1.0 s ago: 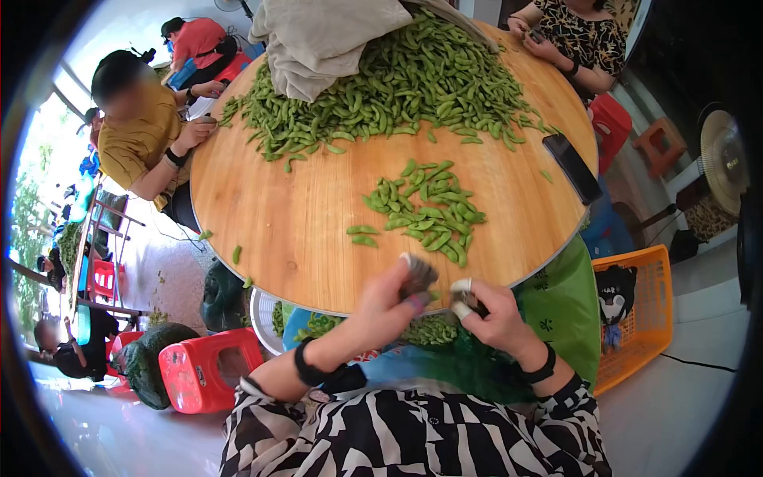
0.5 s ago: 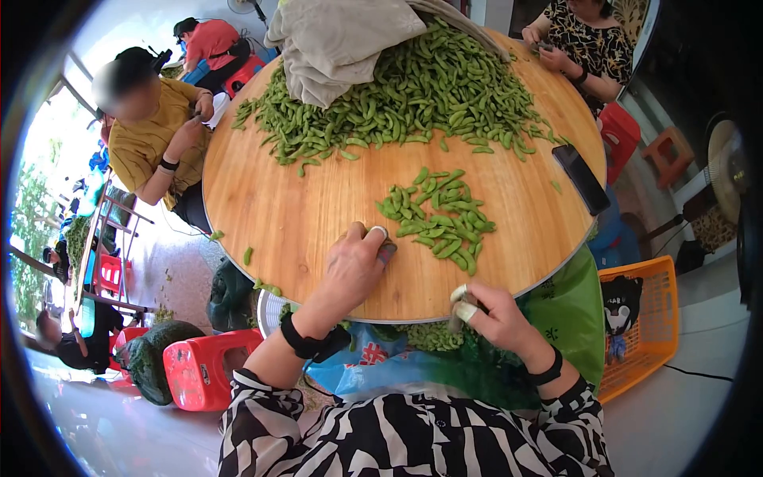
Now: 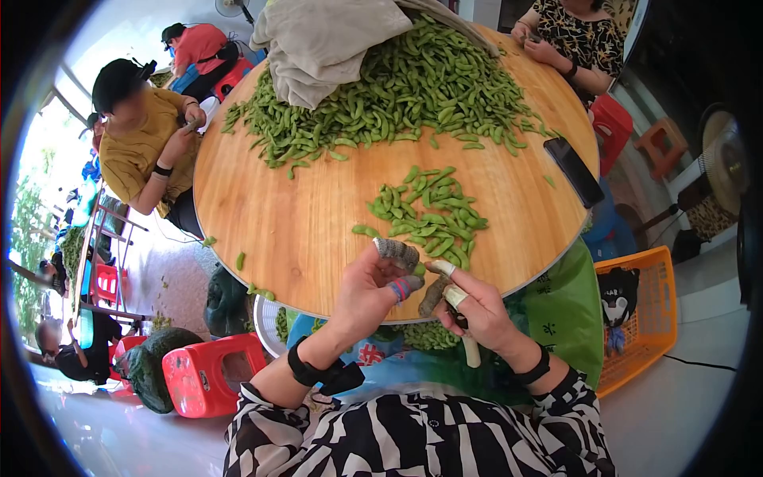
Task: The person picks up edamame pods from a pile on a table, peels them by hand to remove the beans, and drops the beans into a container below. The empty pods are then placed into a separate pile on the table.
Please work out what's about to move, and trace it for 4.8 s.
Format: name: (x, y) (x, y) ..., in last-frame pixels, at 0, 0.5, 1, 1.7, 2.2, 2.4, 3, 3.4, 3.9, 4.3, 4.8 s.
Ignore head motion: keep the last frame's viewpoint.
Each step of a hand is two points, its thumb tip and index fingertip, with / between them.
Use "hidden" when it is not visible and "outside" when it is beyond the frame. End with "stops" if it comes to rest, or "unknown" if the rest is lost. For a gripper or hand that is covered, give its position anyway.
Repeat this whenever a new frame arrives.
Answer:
small knife with cream handle: (465, 332) (468, 336) (476, 337) (473, 345) (481, 337) (486, 333) (485, 342) (485, 339) (485, 335) (470, 336) (466, 336)
green edamame pod: (417, 270) (431, 281) (443, 290) (442, 286) (451, 297) (452, 300) hidden hidden hidden hidden hidden
green edamame pod: (365, 230) (365, 230) (365, 230) (365, 230) (365, 230) (365, 230) (365, 230) (365, 230) (401, 252) (436, 273) (436, 275)
left hand: (416, 282)/(410, 253) (428, 290)/(413, 252) (426, 289)/(422, 252) (431, 299)/(440, 277) (435, 296)/(441, 299) (436, 301)/(440, 307) (445, 313)/(442, 326) (285, 332)/(284, 326) (378, 232)/(372, 224) (423, 285)/(427, 259) (425, 281)/(417, 249)
right hand: (452, 293)/(430, 266) (452, 293)/(426, 272) (461, 299)/(435, 280) (463, 295)/(435, 279) (464, 302)/(450, 286) (455, 313)/(455, 293) (453, 324)/(450, 308) (457, 336)/(458, 325) (475, 299)/(452, 288) (458, 290)/(436, 264) (457, 293)/(434, 264)

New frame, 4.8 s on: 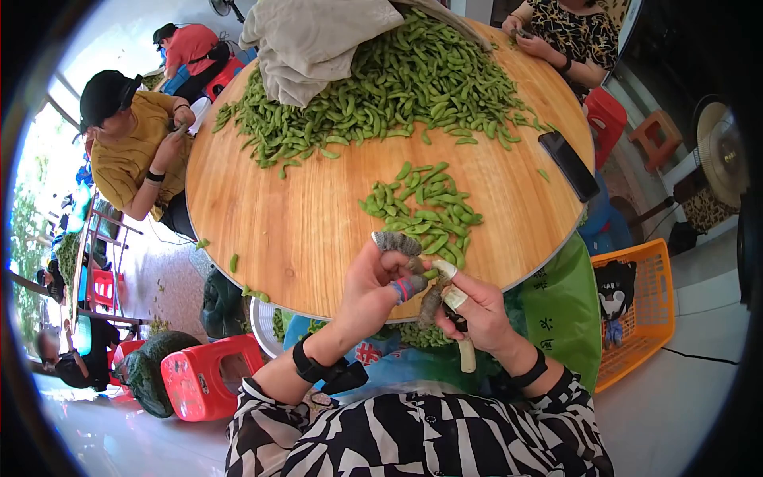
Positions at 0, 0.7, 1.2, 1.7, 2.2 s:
small knife with cream handle: (463, 334) (473, 340) (472, 340) (477, 300) (473, 332)
green edamame pod: (430, 273) (438, 280) (444, 291) (446, 296) (439, 299)
left hand: (420, 280)/(411, 247) (417, 291)/(427, 273) (428, 287)/(438, 282) (432, 306)/(435, 279) (434, 310)/(434, 289)
right hand: (452, 291)/(428, 262) (456, 284)/(430, 269) (460, 294)/(436, 274) (460, 307)/(460, 288) (446, 321)/(445, 311)

